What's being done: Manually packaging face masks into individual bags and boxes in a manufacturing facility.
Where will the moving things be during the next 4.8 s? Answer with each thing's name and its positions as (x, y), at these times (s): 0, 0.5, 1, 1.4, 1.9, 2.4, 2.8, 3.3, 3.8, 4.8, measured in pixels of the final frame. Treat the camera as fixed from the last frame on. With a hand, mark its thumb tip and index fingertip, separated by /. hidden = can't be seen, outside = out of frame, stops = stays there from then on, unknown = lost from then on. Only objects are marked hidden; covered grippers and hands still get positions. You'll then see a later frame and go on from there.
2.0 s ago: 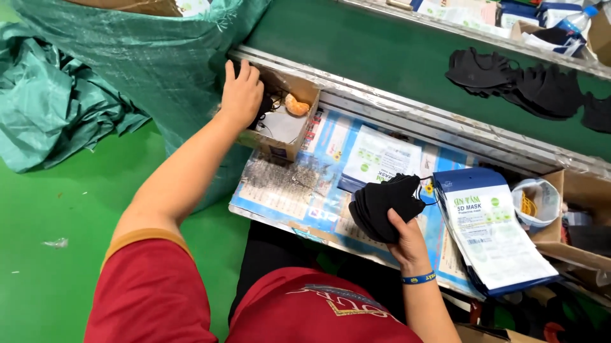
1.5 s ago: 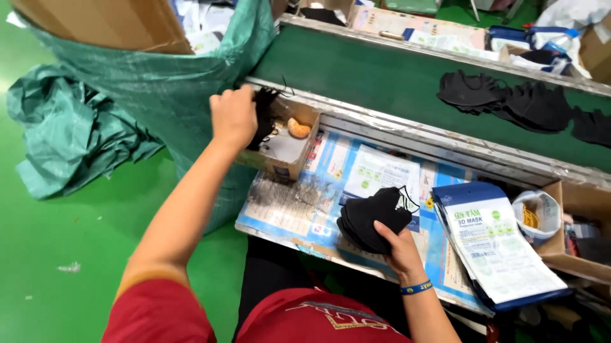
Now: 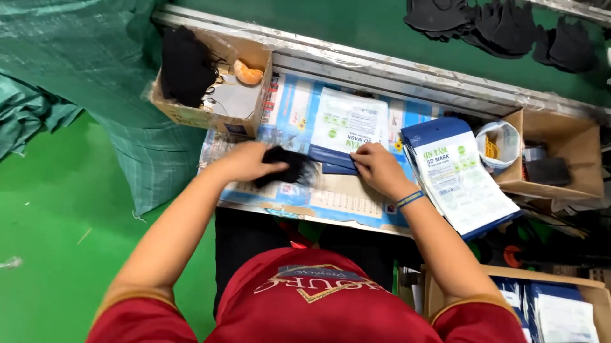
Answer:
stack of black masks: (285, 167) (336, 213) (338, 169) (292, 157) (302, 178) hidden hidden hidden hidden hidden
white and blue mask bag: (348, 129) (352, 137) (377, 161) (368, 134) (381, 143) (353, 189) (328, 257) (368, 214) (383, 211) hidden
stack of black masks: (503, 29) (503, 29) (503, 29) (503, 29) (503, 29) (503, 29) (503, 29) (503, 29) (503, 29) outside
left hand: (288, 175)/(284, 162) (342, 208)/(343, 194) (330, 163)/(341, 149) (307, 157)/(310, 149) (315, 181)/(321, 167) (312, 198)/(327, 196) (304, 267)/(310, 256) (335, 220)/(335, 192) (353, 207)/(339, 204) (319, 16)/(302, 16)
right hand: (355, 165)/(352, 156) (362, 155)/(364, 146) (368, 144)/(357, 136) (318, 177)/(322, 143) (323, 196)/(327, 162) (321, 232)/(322, 196) (336, 275)/(328, 244) (352, 221)/(348, 211) (391, 207)/(388, 201) (376, 23)/(397, 13)

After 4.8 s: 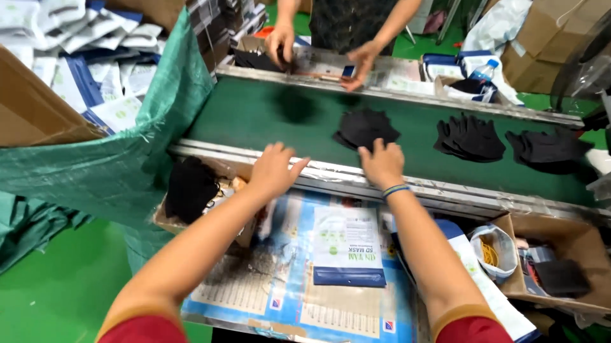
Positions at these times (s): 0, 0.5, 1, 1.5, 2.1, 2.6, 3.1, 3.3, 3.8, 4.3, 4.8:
stack of black masks: (366, 130) (352, 144) (294, 333) outside outside outside outside outside outside (276, 312) hidden
white and blue mask bag: (347, 245) (347, 245) (347, 245) (347, 245) (347, 245) (354, 255) (345, 250) (374, 237) (361, 252) (353, 261) outside
left hand: (305, 159)/(292, 157) (351, 156)/(340, 142) (298, 321)/(295, 271) (305, 334)/(299, 294) outside outside/(347, 302) outside/(352, 330) (334, 324)/(344, 303) (310, 289)/(323, 269) (310, 263)/(311, 259) outside
right hand: (362, 150)/(380, 140) (363, 156)/(378, 144) (322, 326)/(318, 282) (319, 337)/(315, 296) (344, 323)/(336, 309) (358, 299)/(360, 297) (345, 282)/(332, 271) (359, 264)/(346, 260) (349, 272)/(340, 265) (313, 293)/(317, 264) outside

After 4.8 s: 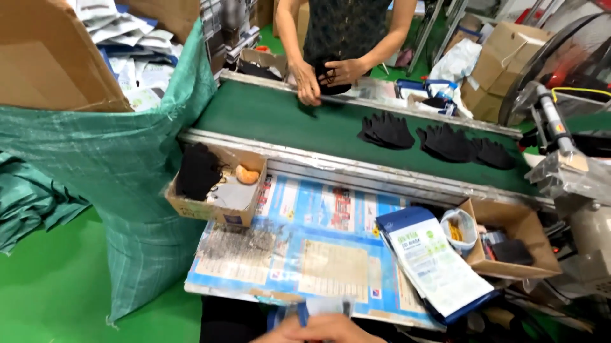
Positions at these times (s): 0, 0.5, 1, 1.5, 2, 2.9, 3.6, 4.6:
white and blue mask bag: (313, 311) (350, 304) (367, 299) hidden hidden hidden hidden hidden
stack of empty mask bags: (434, 263) (434, 263) (434, 263) (426, 249) (398, 249) (333, 234) (320, 231) (329, 228)
left hand: (314, 316)/(327, 305) (341, 296)/(341, 269) (356, 284)/(345, 281) (292, 204)/(298, 202) (375, 239)/(376, 241) (343, 220)/(341, 215) (231, 146)/(230, 147) (211, 151)/(212, 150)
right hand: (317, 319)/(305, 289) (350, 292)/(350, 289) (394, 281)/(392, 272) (455, 244)/(463, 241) (411, 236)/(430, 237) (347, 231)/(343, 226) (339, 231)/(335, 219) (359, 218)/(362, 212)

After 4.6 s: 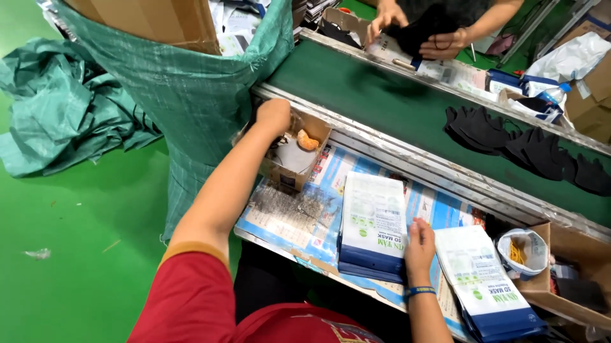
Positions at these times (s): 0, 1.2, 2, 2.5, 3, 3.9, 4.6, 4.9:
stack of black masks: (477, 130) (477, 130) (447, 102) (419, 99) (416, 136) (325, 224) (318, 227) (326, 220)
left hand: (284, 117)/(285, 116) (330, 246)/(334, 234) (318, 216)/(319, 208) (410, 107)/(388, 97) (391, 156)/(394, 109) (312, 241)/(315, 225) (306, 240)/(312, 209) (307, 240)/(312, 209)
right hand: (412, 225)/(416, 220) (519, 250)/(532, 256) (440, 131)/(449, 132) (425, 119)/(431, 121) (419, 166)/(410, 149) (333, 251)/(334, 215) (318, 252)/(323, 219) (322, 248)/(324, 236)

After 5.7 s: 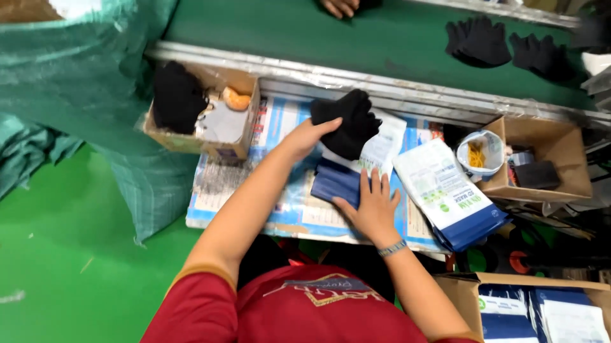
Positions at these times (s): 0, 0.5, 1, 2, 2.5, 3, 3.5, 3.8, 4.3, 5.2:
stack of empty mask bags: (357, 166) (338, 146) stops
stack of black masks: (346, 123) (338, 223) (343, 210) (313, 172) hidden hidden hidden hidden hidden hidden
white and blue mask bag: (359, 162) (359, 147) (375, 153) (372, 176) (348, 226) (354, 236) (367, 220) (364, 172) outside hidden
stack of black masks: (478, 42) (478, 42) (478, 42) (478, 42) (478, 42) (478, 42) (478, 42) (478, 42) (478, 42) (317, 77)
left hand: (334, 127)/(342, 122) (336, 223)/(332, 208) (332, 212)/(336, 200) (325, 179)/(325, 176) (339, 242)/(353, 224) (341, 227)/(339, 199) (348, 212)/(332, 210) (334, 167)/(320, 166) outside/(150, 9) (314, 95)/(294, 49)
right hand: (339, 202)/(364, 173) (356, 184)/(358, 182) (368, 162)/(355, 157) (323, 193)/(325, 163) (323, 259)/(315, 234) (363, 223)/(368, 228) (392, 198)/(393, 199) (388, 157)/(388, 154) (395, 34)/(406, 23) (339, 90)/(336, 73)

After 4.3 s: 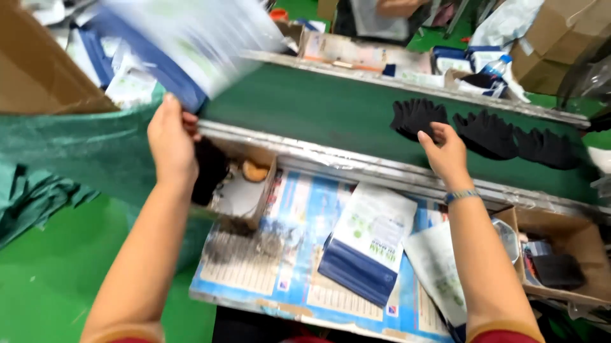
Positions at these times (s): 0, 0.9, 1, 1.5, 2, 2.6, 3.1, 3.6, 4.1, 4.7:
stack of black masks: (418, 119) (344, 170) (322, 213) (293, 301) outside (351, 336) (355, 307) (337, 283) (318, 275) (327, 263)
white and blue mask bag: (369, 238) (369, 238) (369, 238) (369, 238) (369, 238) (369, 273) (359, 291) (321, 332) outside (313, 342)
left hand: (190, 107)/(206, 115) (340, 187)/(325, 144) (318, 233)/(307, 181) (295, 315)/(284, 273) outside/(291, 314) (356, 331)/(355, 309) (340, 303)/(352, 290) (339, 270)/(345, 253) (331, 278)/(338, 267) (338, 269)/(345, 260)
right hand: (421, 136)/(431, 125) (364, 182)/(363, 165) (343, 236)/(338, 218) (296, 310)/(294, 279) (334, 330)/(333, 304) (370, 274)/(374, 273) (385, 264)/(373, 255) (362, 276)/(361, 257) (338, 299)/(335, 269) (343, 294)/(341, 265)

